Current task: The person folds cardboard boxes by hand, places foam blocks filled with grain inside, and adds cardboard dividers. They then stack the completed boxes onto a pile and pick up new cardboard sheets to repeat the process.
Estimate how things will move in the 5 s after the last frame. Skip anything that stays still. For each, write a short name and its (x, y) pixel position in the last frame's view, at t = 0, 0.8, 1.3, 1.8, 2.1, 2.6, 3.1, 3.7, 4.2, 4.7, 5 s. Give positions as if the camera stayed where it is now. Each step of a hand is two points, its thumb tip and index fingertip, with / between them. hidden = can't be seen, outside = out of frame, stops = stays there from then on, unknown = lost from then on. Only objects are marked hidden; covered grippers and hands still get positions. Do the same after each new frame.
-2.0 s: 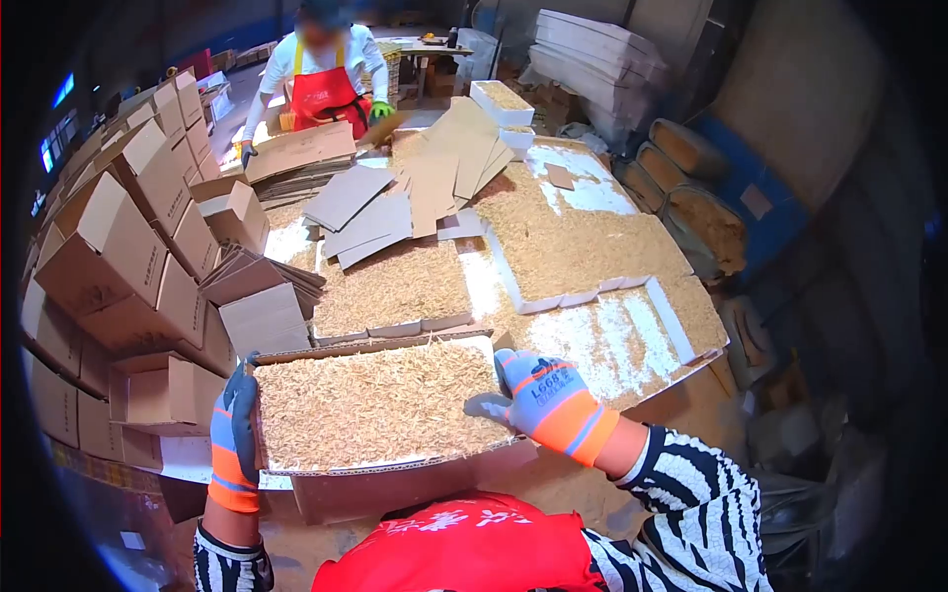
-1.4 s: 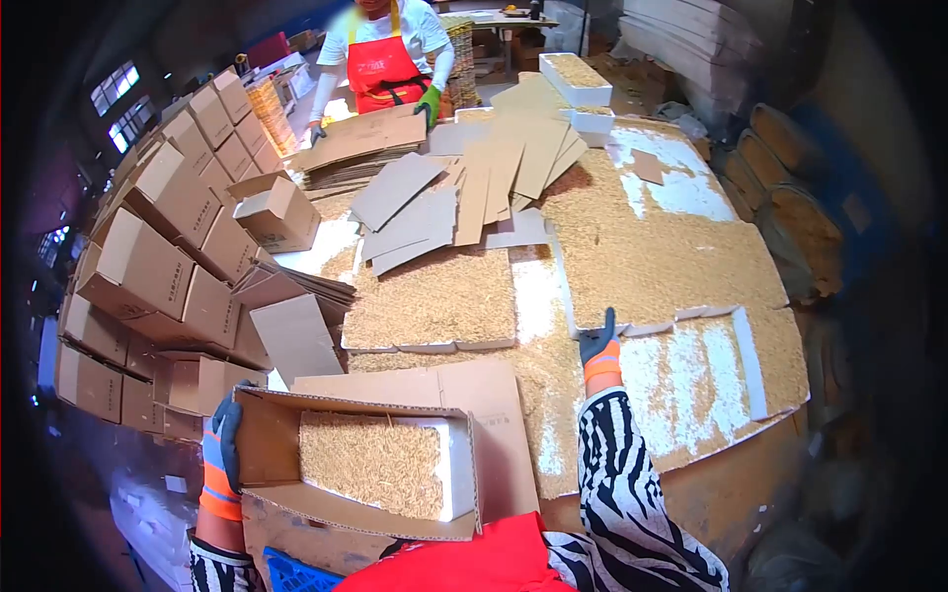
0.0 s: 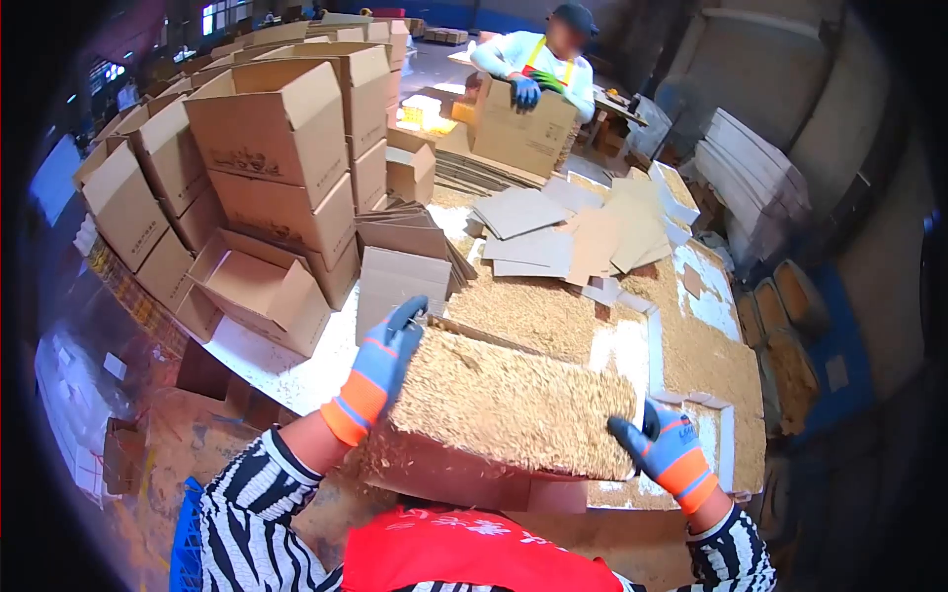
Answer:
printed cardboard box: (489, 444) (497, 395) (496, 395) (496, 395) (514, 425) (514, 425) (514, 425) (514, 425) (506, 437) (505, 426) (506, 427)
grain-filled white foam block: (511, 403) (513, 427) stops
cardboard divider sheet: (529, 266) (529, 266) (538, 265) (542, 263) (632, 269) (603, 307) (696, 269) (620, 267) (552, 356) (497, 360) (509, 371)
cardboard divider sheet: (529, 247) (529, 247) (529, 247) (524, 244) (626, 240) (593, 227) (545, 225) (508, 248) stops
left hand: (420, 326)/(422, 299) (576, 455)/(583, 435) (570, 461)/(570, 449) (573, 463)/(583, 434) (587, 402)/(582, 375) (561, 300)/(555, 301) (536, 226)/(534, 228) (595, 312)/(579, 309) (425, 371)/(406, 327) (423, 371)/(414, 338) (423, 375)/(415, 341)
right hand: (615, 427)/(626, 418) (555, 291)/(553, 282) (556, 280)/(546, 263) (576, 275)/(572, 255) (677, 278)/(669, 275) (668, 342)/(662, 334) (710, 315)/(704, 308) (714, 307)/(720, 259) (672, 390)/(660, 367) (589, 393)/(572, 373) (599, 395)/(581, 375)

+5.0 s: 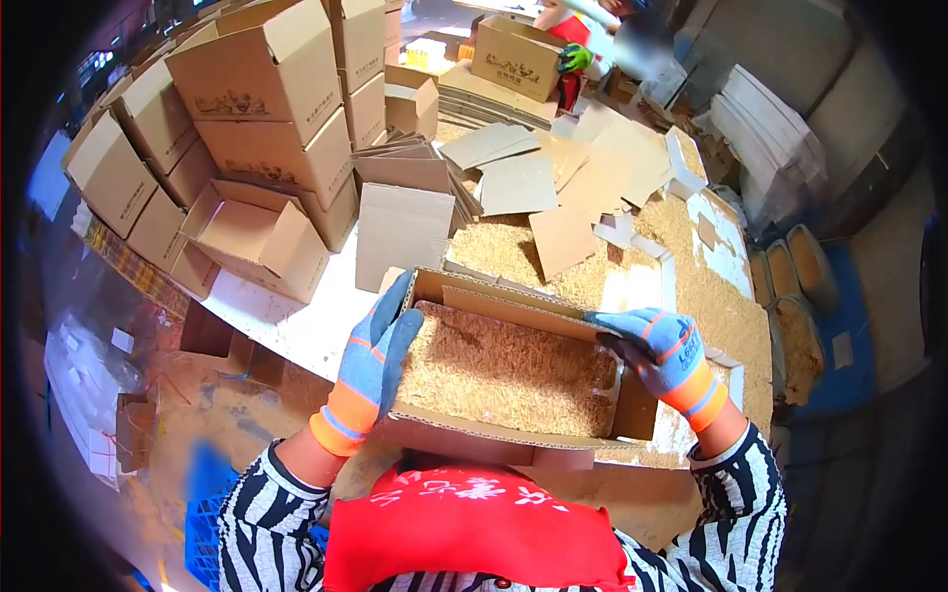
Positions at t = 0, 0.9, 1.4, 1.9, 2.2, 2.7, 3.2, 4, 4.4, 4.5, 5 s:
printed cardboard box: (511, 377) (523, 369) (515, 372) (532, 373) (403, 271) (257, 206) (271, 203) (245, 202) stops
printed cardboard box: hidden hidden hidden (390, 330) (390, 330) (390, 330) (390, 330) (390, 330) (496, 362) (535, 340) (558, 426)
cardboard divider sheet: (515, 314) (511, 366) (523, 373) (580, 370) (441, 299) (244, 185) (232, 191) (220, 182) stops
left hand: (418, 317)/(410, 279) (403, 322)/(417, 278) (453, 354)/(436, 304) (418, 378)/(423, 352) (234, 252)/(260, 232) (178, 203)/(185, 194) (197, 252)/(210, 239) (242, 293)/(248, 283) (372, 333)/(347, 314) (363, 313)/(334, 289) (453, 339)/(368, 297)
right hand: (616, 345)/(597, 320) (589, 423)/(573, 402) (601, 399)/(621, 351) (629, 391)/(626, 369) (530, 329)/(520, 312) (328, 240)/(340, 226) (314, 208)/(331, 191) (411, 323)/(439, 296) (578, 386)/(596, 371) (605, 378)/(616, 358) (656, 429)/(630, 388)

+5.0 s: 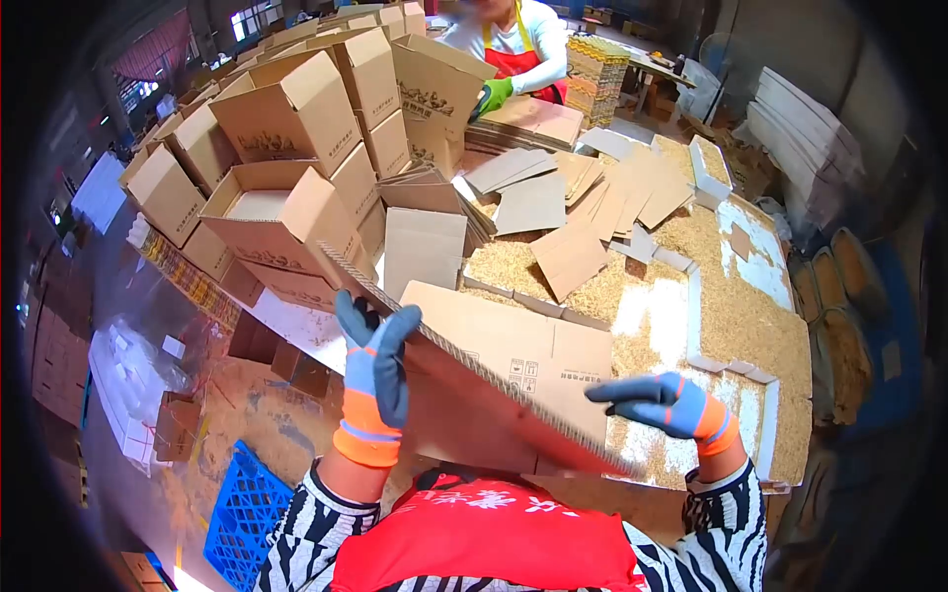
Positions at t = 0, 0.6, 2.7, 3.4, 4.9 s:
printed cardboard box: (474, 392) (407, 415) (535, 302) (502, 379) (486, 393)
grain-filled white foam block: (714, 318) (714, 318) (714, 318) (721, 331) (571, 335)
left hand: (408, 318)/(357, 289) (367, 356)/(375, 291) (351, 269)/(389, 264) (418, 293)/(418, 262) (429, 286)/(443, 273)
right hand: (620, 427)/(595, 382) (588, 426)/(548, 390) (637, 357)/(654, 337) (692, 360)/(713, 345) (686, 383)/(697, 346)

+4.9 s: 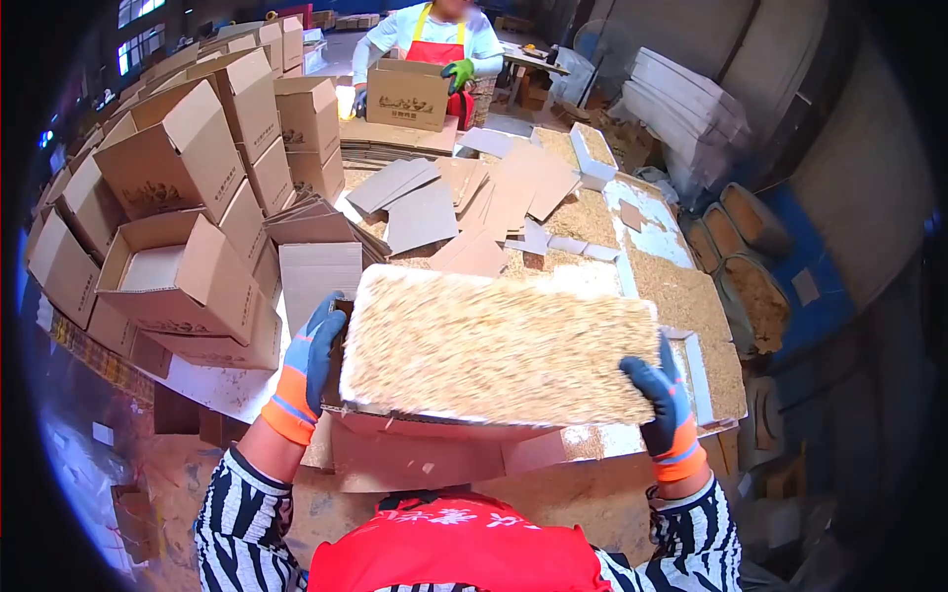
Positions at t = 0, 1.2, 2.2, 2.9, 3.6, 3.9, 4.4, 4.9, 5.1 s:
printed cardboard box: (444, 429) (438, 402) (434, 386) (442, 427) (457, 408) (464, 380) (466, 355) (449, 370) (423, 383)
grain-filled white foam block: (501, 348) (480, 381) (480, 381) hidden hidden hidden hidden hidden hidden
grain-filled white foam block: (662, 293) (664, 296) (629, 409) (480, 347) (461, 394) (453, 390) stops
brown cardboard divider sheet: (470, 255) (470, 255) (470, 255) (470, 255) (470, 255) (470, 255) (448, 281) stops
left hand: (346, 328)/(356, 311) (347, 322)/(350, 307) (333, 321)/(343, 307) (346, 333)/(360, 313) (373, 358)/(382, 319) (473, 415)/(482, 388) (351, 356)/(330, 297) (356, 365)/(338, 323) (345, 382)/(330, 339)
right hand: (626, 368)/(627, 332) (637, 327)/(654, 315) (633, 456)/(654, 444) (615, 378)/(618, 335) (538, 411)/(568, 390) (580, 295)/(575, 289) (470, 306)/(436, 272) (408, 264)/(403, 251) (356, 286)/(373, 290)

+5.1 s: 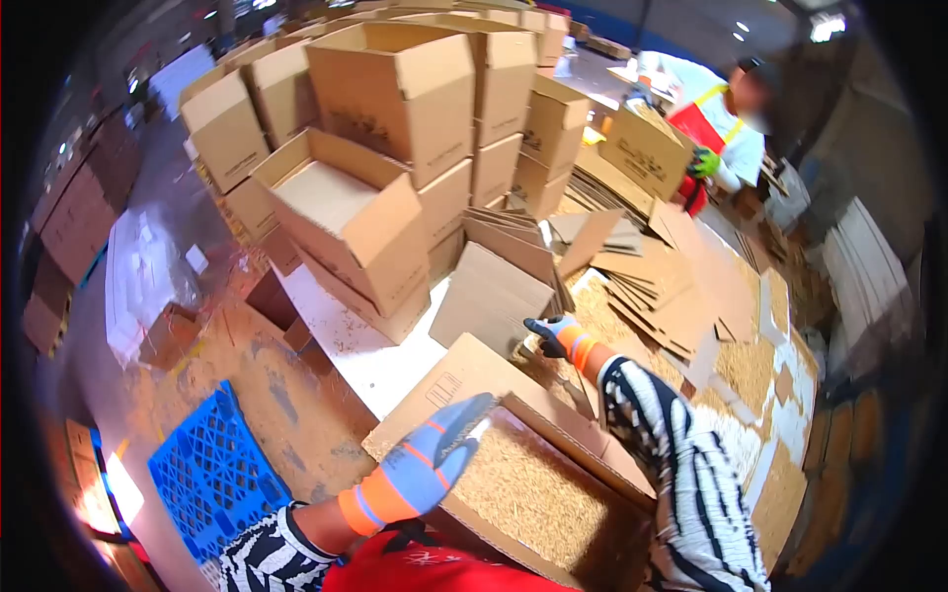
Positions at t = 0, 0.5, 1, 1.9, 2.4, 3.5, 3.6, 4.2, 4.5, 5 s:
printed cardboard box: (338, 207) (338, 207) (338, 207) (338, 207) (338, 207) (338, 207) (338, 207) (338, 207) (338, 207) (344, 262)
printed cardboard box: (541, 496) (550, 493) (533, 519) (521, 532) (550, 517) (465, 249) (379, 140) (321, 143) (330, 143) (349, 151)
open cardboard box: (373, 296) (373, 296) (373, 296) (373, 296) (373, 296) (373, 296) (373, 296) (373, 296) (373, 296) (345, 294)
cardboard divider sheet: (490, 300) (665, 308) (545, 479) (547, 455) (556, 521) hidden hidden (324, 101) hidden hidden
left hand: (469, 447)/(481, 399) (486, 426)/(497, 384) (481, 441)/(494, 401) (472, 456)/(486, 408) (502, 470)/(496, 403) (293, 159)/(338, 170) (256, 61)/(293, 65) (281, 150)/(297, 151) (279, 169)/(293, 163) (275, 224)/(287, 226)
right hand: (524, 327)/(537, 338) (706, 326)/(707, 312) (607, 523)/(610, 507) (567, 490)/(569, 475) (647, 566)/(634, 529) (586, 419)/(579, 385) (490, 267)/(515, 226) (358, 115)/(376, 111) (384, 117)/(384, 120) (374, 323)/(417, 315)

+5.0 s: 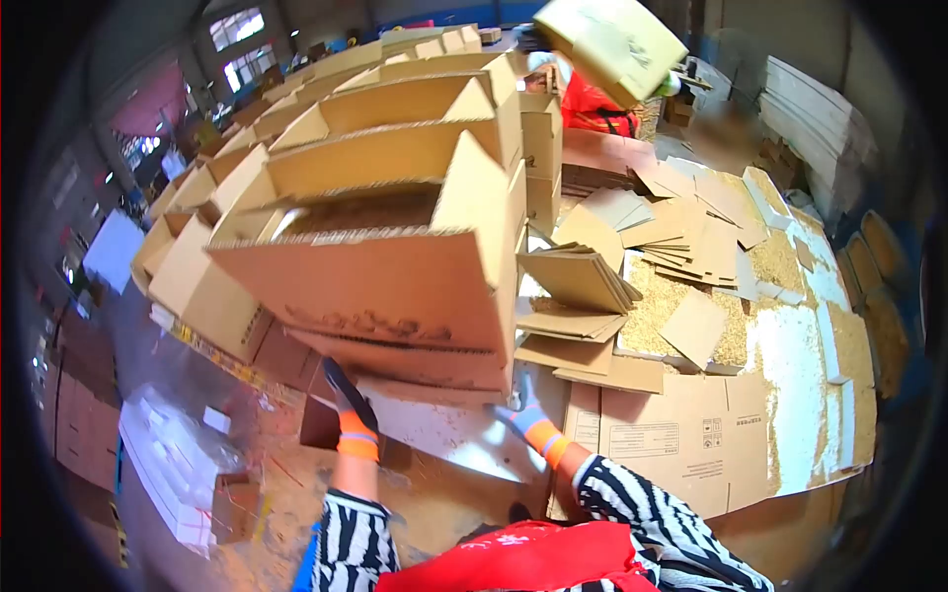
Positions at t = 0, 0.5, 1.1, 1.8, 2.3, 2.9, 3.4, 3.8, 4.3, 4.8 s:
printed cardboard box: (407, 363) (399, 343) (399, 336) (361, 323) (399, 323) stops
printed cardboard box: (378, 252) (360, 239) (353, 247) (329, 231) (343, 239) (397, 252) stops
printed cardboard box: (674, 444) (674, 444) (674, 444) (674, 444) (674, 444) (677, 445) (721, 455) (801, 382) (769, 452) (850, 436)
open cardboard box: (422, 392) (412, 372) (420, 377) (467, 375) stops
left hand: (326, 366)/(331, 358) (315, 326)/(333, 332) (301, 339)/(317, 339) (470, 334)/(363, 299) (452, 338)/(356, 306) (564, 433)/(582, 433) (612, 456)/(607, 450) (736, 403)/(706, 372) (769, 410)/(727, 395) (814, 482)/(809, 451)
right hand: (485, 405)/(514, 375) (448, 392)/(488, 361) (506, 346)/(509, 312) (435, 226)/(427, 192) (525, 378)/(526, 326) (756, 437)/(771, 423) (781, 447)/(795, 423) (824, 417)/(813, 411) (828, 494)/(829, 416) (882, 410)/(897, 340)

